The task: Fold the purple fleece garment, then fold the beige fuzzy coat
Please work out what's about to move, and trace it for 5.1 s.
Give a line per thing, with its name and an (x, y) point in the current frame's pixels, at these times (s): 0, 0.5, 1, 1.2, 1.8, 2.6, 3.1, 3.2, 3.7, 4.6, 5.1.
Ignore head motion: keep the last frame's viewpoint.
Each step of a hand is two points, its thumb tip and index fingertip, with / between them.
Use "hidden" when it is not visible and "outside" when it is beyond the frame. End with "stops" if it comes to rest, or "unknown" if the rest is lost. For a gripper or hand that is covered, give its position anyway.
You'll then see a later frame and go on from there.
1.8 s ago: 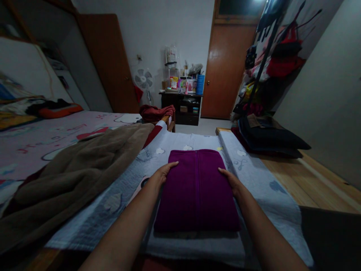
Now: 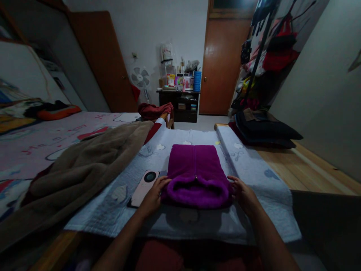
left hand: (166, 194)/(173, 181) (194, 179)/(195, 167) (179, 179)/(176, 169) (175, 183)/(167, 169) (175, 188)/(175, 174) (187, 181)/(184, 171) (193, 152)/(193, 146) (193, 155)/(192, 148) stops
right hand: (230, 181)/(228, 177) (201, 175)/(200, 162) (200, 181)/(200, 168) (200, 179)/(199, 168) (186, 178)/(187, 164) (195, 162)/(193, 156) (195, 149)/(197, 144) (195, 151)/(197, 146) (201, 150)/(205, 143) (213, 150)/(212, 150) (220, 150)/(218, 151)

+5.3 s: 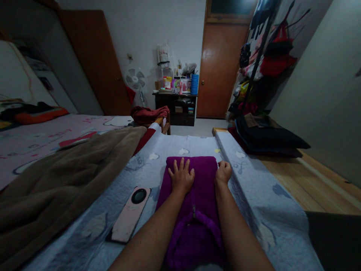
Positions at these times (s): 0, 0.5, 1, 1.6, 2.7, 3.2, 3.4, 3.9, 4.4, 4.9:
right hand: (223, 162)/(219, 163) (221, 163)/(219, 163) (223, 161)/(219, 164) (232, 173)/(229, 172) (195, 166)/(194, 158) stops

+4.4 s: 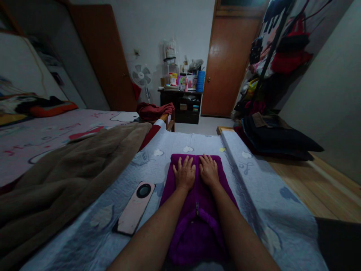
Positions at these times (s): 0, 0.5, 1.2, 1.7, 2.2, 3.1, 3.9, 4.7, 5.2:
left hand: (193, 167)/(192, 158) (192, 167)/(192, 158) (192, 167)/(192, 159) (194, 168)/(192, 158) (193, 167)/(192, 158) (179, 157)/(179, 153) (178, 150)/(175, 149) (173, 149)/(172, 149) (193, 160)/(196, 152)

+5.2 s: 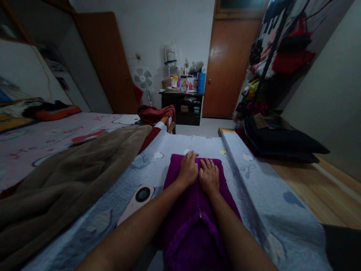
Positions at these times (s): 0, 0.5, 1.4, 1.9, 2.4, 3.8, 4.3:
left hand: (192, 163)/(196, 154) (196, 172)/(198, 163) (202, 175)/(198, 163) (202, 176)/(199, 163) (200, 174)/(199, 164) unknown
right hand: (202, 169)/(201, 160) (201, 168)/(205, 160) (218, 161)/(219, 163) (214, 161)/(215, 160) (206, 172)/(205, 163) (205, 197)/(206, 180) (210, 198)/(207, 185)

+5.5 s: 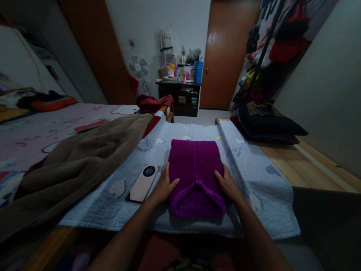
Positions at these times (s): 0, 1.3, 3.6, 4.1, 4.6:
purple fleece garment: (196, 175) (191, 166) (193, 167) (193, 166) (196, 164)
left hand: (178, 178)/(169, 163) (178, 148)/(183, 140) unknown

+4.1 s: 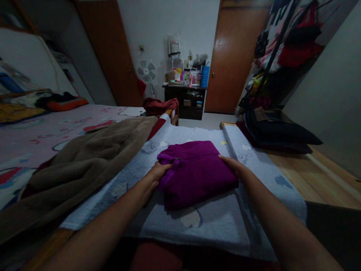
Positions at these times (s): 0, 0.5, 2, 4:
purple fleece garment: (197, 172) (200, 170) (204, 176) (203, 174)
left hand: (178, 164)/(174, 158) (183, 149)/(183, 140) (203, 169)/(201, 158) (191, 171)/(188, 168)

